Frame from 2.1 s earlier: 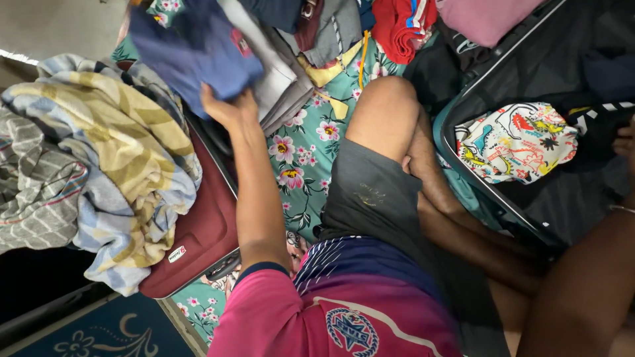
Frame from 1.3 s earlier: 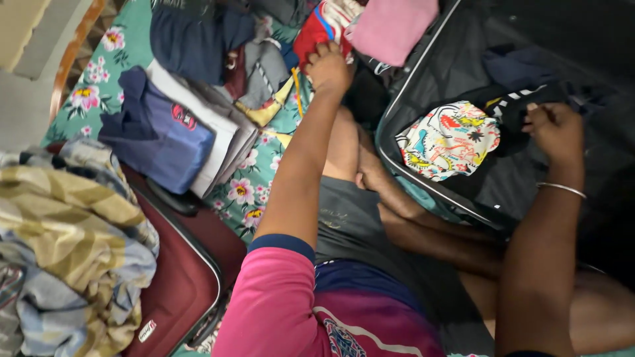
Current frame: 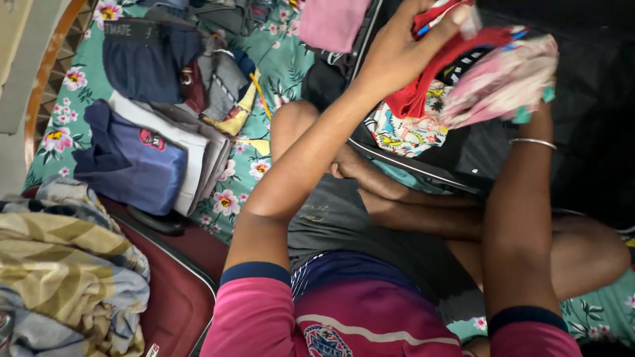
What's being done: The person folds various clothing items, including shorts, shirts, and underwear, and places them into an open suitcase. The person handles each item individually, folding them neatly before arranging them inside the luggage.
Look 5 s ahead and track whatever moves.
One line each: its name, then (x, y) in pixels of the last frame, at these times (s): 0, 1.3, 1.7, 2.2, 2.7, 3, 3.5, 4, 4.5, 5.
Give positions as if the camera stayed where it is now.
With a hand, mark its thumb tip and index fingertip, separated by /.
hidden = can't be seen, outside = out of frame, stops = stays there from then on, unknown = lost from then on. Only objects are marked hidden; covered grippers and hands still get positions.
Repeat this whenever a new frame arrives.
red shorts with blue and white stripes: (437, 61) (416, 72) (424, 89) (420, 92) (437, 96) (449, 92) (426, 108) (463, 78) (512, 118) (510, 133)
pink and cream floral cloth: (499, 79) (563, 80) (510, 99) (522, 155) stops
left hand: (462, 21)/(448, 7) (398, 57)/(403, 58) (418, 86)/(413, 69) (413, 102)/(414, 82) (422, 75)/(421, 64) (417, 67)/(415, 59) (431, 80)/(434, 70) (422, 30)/(422, 20) (448, 97)/(449, 61) (476, 134)/(483, 96)
right hand: (501, 55)/(502, 57) (567, 65)/(570, 55) (588, 52)/(577, 50) (429, 99)/(439, 77) (450, 82)/(452, 70) (481, 83)/(488, 77) (441, 101)/(446, 87) (537, 87)/(578, 85) (577, 101)/(598, 107) (534, 115)/(560, 122)

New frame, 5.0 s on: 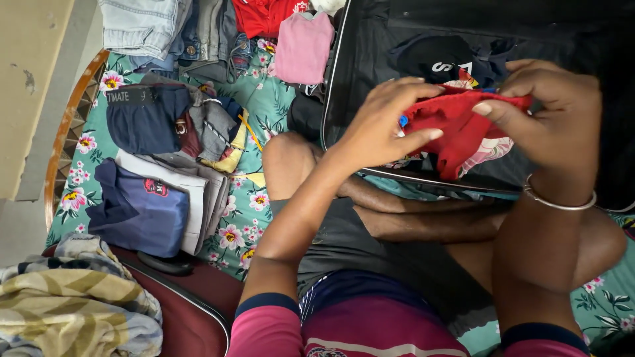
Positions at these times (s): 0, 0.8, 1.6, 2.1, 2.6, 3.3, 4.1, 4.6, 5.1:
red shorts with blue and white stripes: (458, 124) (451, 116) (429, 111) (422, 117) (433, 116) (435, 136) (448, 134) (447, 146) (438, 105)
left hand: (431, 131)/(430, 97) (386, 118)/(381, 114) (365, 114)/(355, 106) (366, 107)/(358, 82) (380, 108)/(380, 95) (425, 120)/(430, 107) (420, 149)/(432, 137) (426, 161)/(433, 143) (414, 122)/(427, 104)
right hand: (478, 105)/(504, 108) (503, 102)/(527, 88) (482, 100)/(500, 96) (489, 101)/(506, 95) (514, 83)/(528, 84) (455, 135)/(448, 99) (464, 144)/(467, 145) (468, 150)/(469, 151) (448, 130)/(460, 75)

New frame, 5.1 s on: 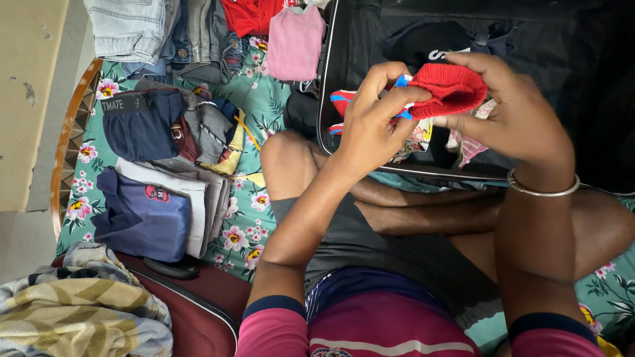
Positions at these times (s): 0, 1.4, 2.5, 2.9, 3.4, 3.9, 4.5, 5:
red shorts with blue and white stripes: (435, 94) (465, 98) (474, 52) (480, 54) (472, 63) (455, 71) (428, 71) (431, 78)
left hand: (411, 113)/(423, 93) (432, 122)/(421, 71) (389, 39)/(389, 42) (406, 66)/(406, 62) (397, 63)/(395, 66) (406, 67)/(409, 60) (413, 61)/(416, 57) (407, 70)/(418, 65)
right hand: (447, 120)/(456, 61) (507, 80)/(523, 67) (568, 28)/(573, 24) (578, 31)/(583, 26) (567, 37)/(570, 36) (518, 45)/(524, 44) (410, 89)/(419, 76) (466, 54)/(480, 43)

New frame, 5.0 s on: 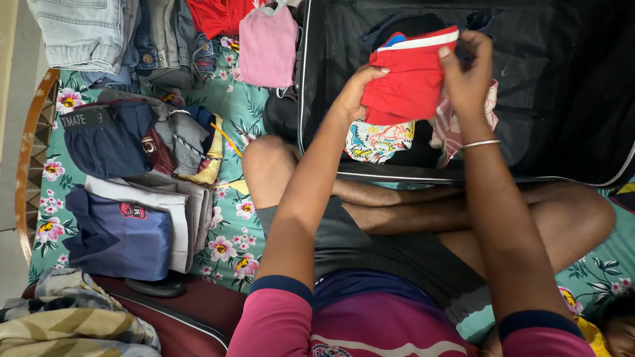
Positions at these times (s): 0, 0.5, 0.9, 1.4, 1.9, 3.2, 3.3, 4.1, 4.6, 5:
red shorts with blue and white stripes: (409, 77) (414, 80) (360, 58) (188, 75) (217, 75) (227, 90) stops
white pants with colorful print: (379, 140) (379, 140) (379, 140) (379, 140) (379, 140) (379, 140) (375, 127) (378, 126) (381, 114) (378, 118)
left hand: (384, 70)/(395, 64) (392, 64)/(397, 48) (302, 60)/(301, 42) (165, 78)/(153, 77) (198, 88)/(195, 81) (360, 102)/(359, 87) (380, 103)/(378, 86) (385, 82)/(382, 98) (375, 98)/(389, 87) (356, 89)/(374, 80)
right hand: (442, 52)/(455, 40) (434, 62)/(444, 38) (466, 39)/(458, 36) (448, 47)/(446, 44) (439, 50)/(439, 48) (404, 102)/(407, 92) (404, 104)/(407, 91) (401, 100)/(392, 96) (414, 86)/(410, 70) (402, 101)/(400, 87)

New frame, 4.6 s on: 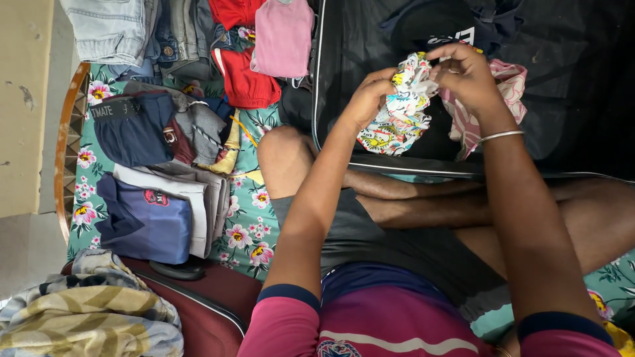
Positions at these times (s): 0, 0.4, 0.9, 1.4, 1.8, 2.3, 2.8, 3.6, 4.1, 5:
white pants with colorful print: (399, 107) (396, 111) (423, 87) (459, 76) (418, 145) (429, 142) (427, 136) (492, 56) (434, 121) (461, 71)
left hand: (392, 90)/(408, 79) (373, 81)/(392, 72) (385, 71)/(384, 74) (451, 120)/(458, 96) (460, 123)/(466, 115) (471, 117)/(472, 109) (402, 101)/(408, 91) (442, 163)/(456, 119) (487, 86)/(499, 62) (417, 66)/(407, 44)
right hand: (435, 78)/(431, 61) (421, 93)/(420, 79) (471, 50)/(481, 36) (509, 58)/(524, 26) (483, 119)/(491, 87) (447, 173)/(447, 140) (504, 169)/(496, 160) (553, 49)/(577, 30) (485, 96)/(514, 16) (576, 36)/(598, 23)

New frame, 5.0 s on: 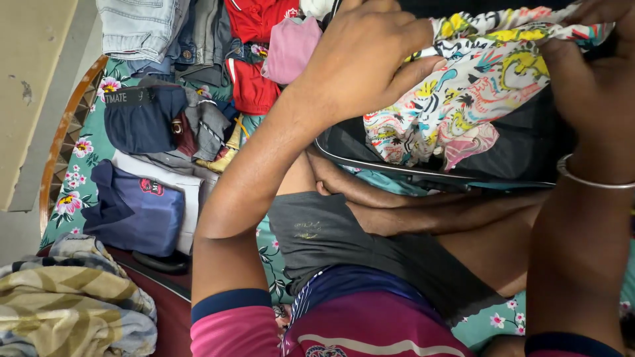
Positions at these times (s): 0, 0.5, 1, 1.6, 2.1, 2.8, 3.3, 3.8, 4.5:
white pants with colorful print: (461, 84) (462, 107) (432, 104) (454, 110) (442, 81) (472, 66) (475, 63) (422, 44) (398, 106)
left hand: (429, 63)/(422, 45) (403, 117)/(400, 105) (386, 94)/(400, 69) (435, 110)/(416, 98) (454, 118)/(426, 66) (494, 5)/(493, 4) unknown
right hand: (559, 62)/(577, 52) (554, 79)/(577, 74) (512, 120)/(504, 103) (471, 106)/(499, 107) (441, 128)/(464, 90) (433, 114)/(446, 68) (416, 115)/(416, 90) (542, 68)/(550, 59) (524, 101)/(538, 93)

